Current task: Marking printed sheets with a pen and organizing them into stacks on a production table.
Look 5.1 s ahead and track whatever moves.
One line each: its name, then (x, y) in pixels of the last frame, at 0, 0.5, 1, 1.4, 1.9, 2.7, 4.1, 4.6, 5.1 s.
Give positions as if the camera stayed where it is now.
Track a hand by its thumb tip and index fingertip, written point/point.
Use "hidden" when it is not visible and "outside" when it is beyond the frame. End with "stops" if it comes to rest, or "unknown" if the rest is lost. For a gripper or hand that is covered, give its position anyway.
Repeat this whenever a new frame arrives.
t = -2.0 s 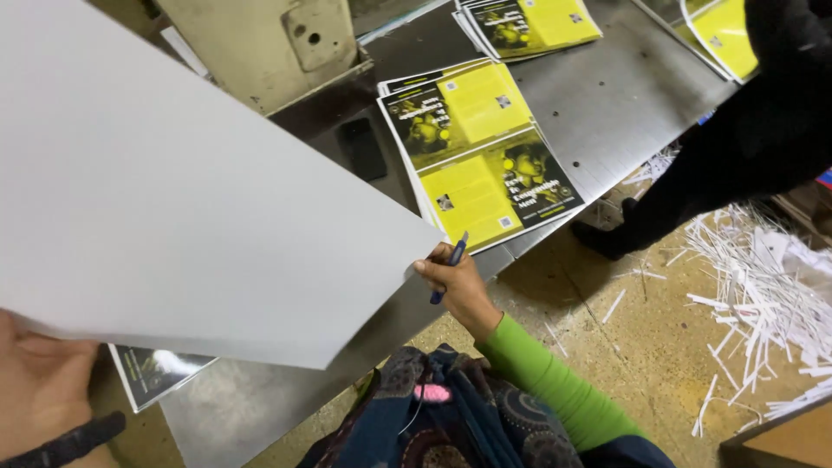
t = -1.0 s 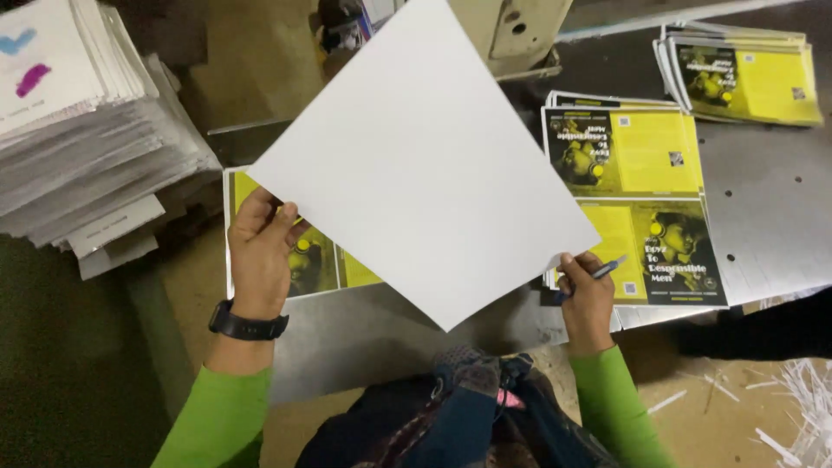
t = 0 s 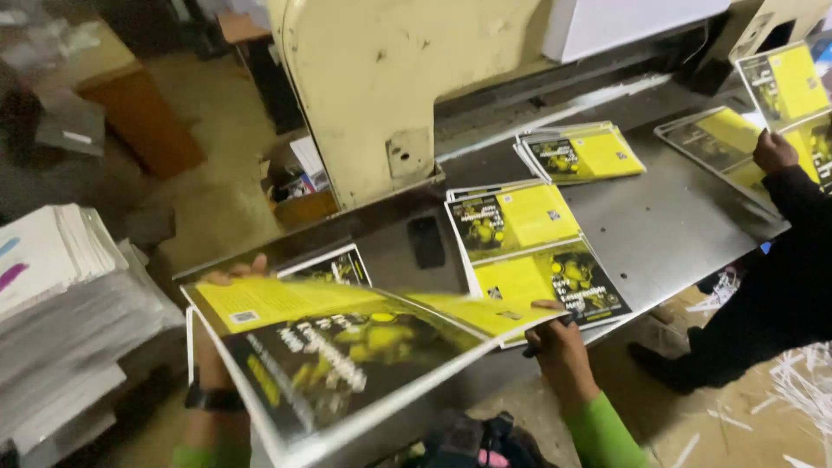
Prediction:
blue pen-like tool: (546, 337) (551, 354) (584, 374) (587, 374) (585, 383) (593, 403) (590, 395) (574, 351) (547, 351)
yellow and black printed sheet: (370, 331) (381, 345) (453, 295) (455, 295) (415, 297) (432, 332) (547, 286) (562, 254) (529, 255)
left hand: (267, 296)/(261, 270) (231, 306)/(244, 274) (258, 337)/(294, 323) (311, 361)/(306, 338) (300, 368)/(290, 344) (327, 375)/(315, 348) (324, 316)/(333, 304) (305, 334)/(313, 319) (283, 387)/(291, 382)
right hand: (541, 323)/(535, 309) (515, 355)/(520, 334) (552, 354)/(560, 345) (555, 358)/(564, 348) (565, 359)/(557, 355) (563, 386)/(561, 384) (574, 371)/(583, 370) (547, 336)/(558, 331) (523, 331)/(540, 333)

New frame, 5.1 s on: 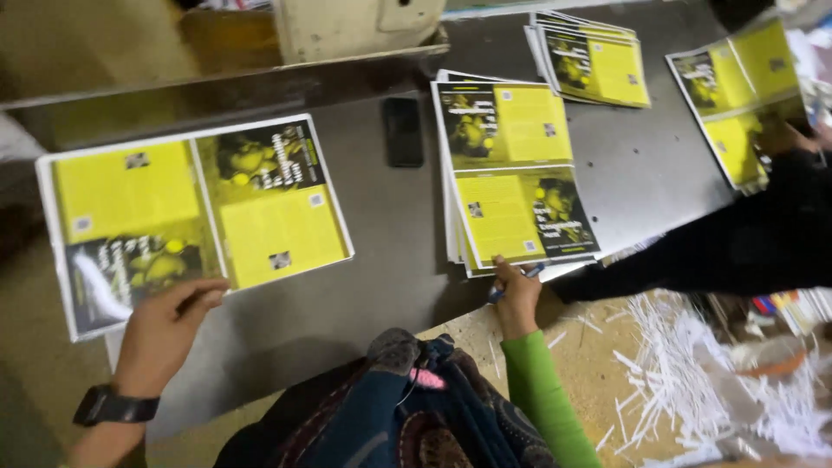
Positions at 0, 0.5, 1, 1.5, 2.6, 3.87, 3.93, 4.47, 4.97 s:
blue pen-like tool: (517, 281) (525, 324) (459, 306) (368, 259) (339, 274) (341, 274) (341, 274) (334, 281) (417, 298)
yellow and black printed sheet: (202, 214) (202, 214) (202, 214) (202, 214) (213, 215) (206, 216) (204, 215) (139, 231) (215, 224)
left hand: (216, 295)/(226, 286) (241, 335)/(242, 336) (259, 287)/(249, 255) (100, 298)/(63, 281) (63, 324)/(52, 313) (47, 313)/(48, 294) (43, 309)/(43, 293) outside (285, 34)/(286, 22)
right hand: (497, 256)/(514, 262) (501, 308)/(498, 304) (438, 297)/(431, 290) (352, 263)/(338, 246) (345, 273)/(323, 260) (347, 275)/(324, 259) (345, 272)/(325, 259) (319, 272)/(314, 268) (390, 294)/(391, 301)

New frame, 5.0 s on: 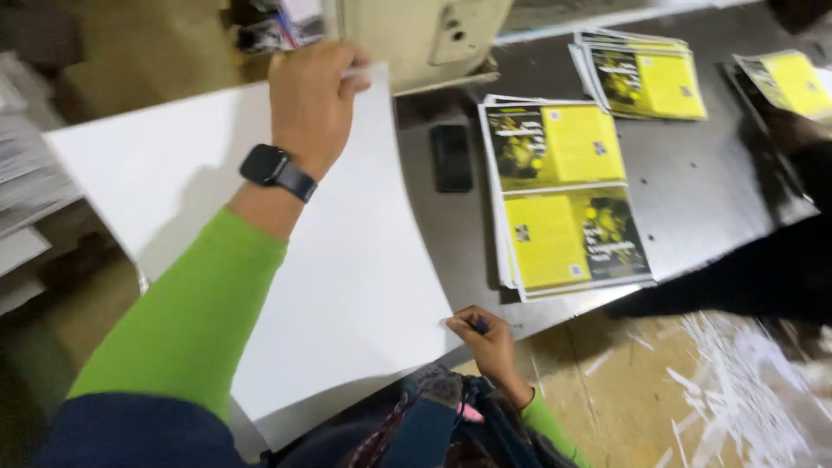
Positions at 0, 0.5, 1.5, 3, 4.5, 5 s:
blue pen-like tool: (477, 324) (486, 296) (404, 165) (421, 199) (499, 348) (501, 346)
yellow and black printed sheet: (286, 254) (369, 282) (371, 281) (368, 277) hidden (371, 285)
left hand: (361, 80)/(363, 69) (385, 167)/(387, 149) (389, 166)/(387, 168) (386, 166)/(389, 161) unknown
right hand: (450, 319)/(451, 327) (490, 304)/(483, 300) (404, 172)/(403, 160) (425, 207)/(421, 197) (496, 351)/(493, 341) (502, 356)/(497, 339)

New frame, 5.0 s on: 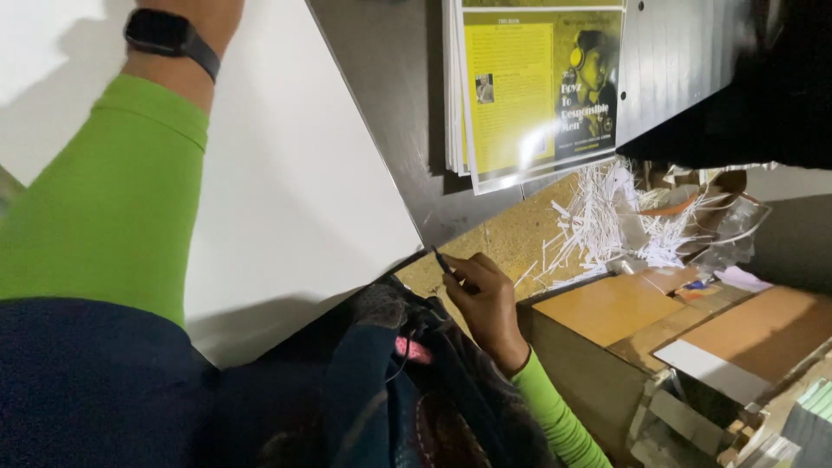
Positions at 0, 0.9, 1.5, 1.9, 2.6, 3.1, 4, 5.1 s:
blue pen-like tool: (445, 265) outside (440, 238) (544, 307) (507, 255) (454, 179) (480, 200) (490, 213)
yellow and black printed sheet: (247, 169) (249, 167) (217, 155) (215, 133) outside (78, 37) (287, 71) (285, 38)
left hand: (304, 28)/outside outside outside outside unknown
right hand: (445, 277)/(441, 257) outside (418, 242)/(421, 244) (536, 319)/(546, 306) (331, 251)/(304, 258) (420, 149)/(439, 176) (456, 178)/(474, 194) (458, 203)/(470, 202)

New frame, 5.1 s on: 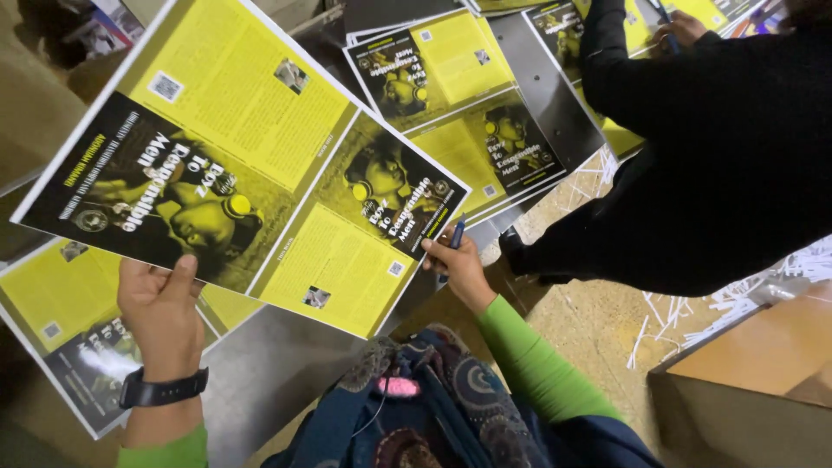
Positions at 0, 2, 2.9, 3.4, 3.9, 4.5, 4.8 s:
blue pen-like tool: (452, 244) (538, 191) (301, 225) (289, 222) (316, 225) (376, 210) (393, 203)
yellow and black printed sheet: (293, 189) (444, 115) (439, 110) stops
yellow and black printed sheet: (117, 319) (117, 319) (205, 228) (193, 232) (159, 243) (210, 246) (224, 231)
right hand: (425, 244)/(434, 242) (517, 191)/(530, 192) (291, 257)/(305, 243) (270, 248)/(291, 240) (306, 222)/(309, 217) (352, 219)/(362, 211) (367, 216)/(375, 208)

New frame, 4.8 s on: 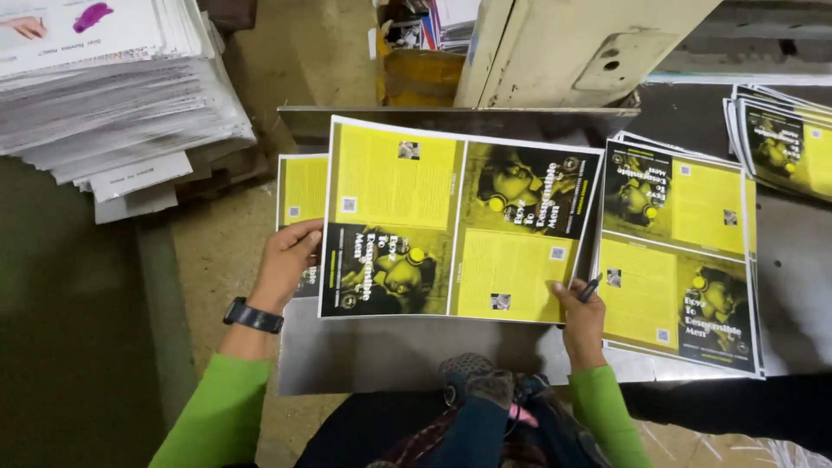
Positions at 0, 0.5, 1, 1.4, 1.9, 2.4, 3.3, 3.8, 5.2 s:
blue pen-like tool: (586, 291) (597, 301) (611, 309) (638, 348) (504, 272) (346, 294) (316, 306) (321, 305) (359, 301)
yellow and black printed sheet: (459, 227) (476, 221) (480, 217) (508, 245) (422, 235) (414, 225) stops
left hand: (316, 234)/(323, 220) (323, 232)/(330, 219) (347, 249)/(348, 224) (380, 269)/(379, 247) (323, 279)/(307, 254) (292, 325)/(300, 310) (293, 329)/(296, 313) (298, 326)/(298, 312) (306, 333)/(312, 310)
right hand: (555, 285)/(566, 283) (569, 289)/(580, 289) (576, 297)/(585, 298) (596, 334)/(609, 334) (498, 283)/(500, 252) (337, 303)/(328, 290) (322, 308)/(311, 305) (334, 309)/(330, 306) (366, 306)/(362, 304)

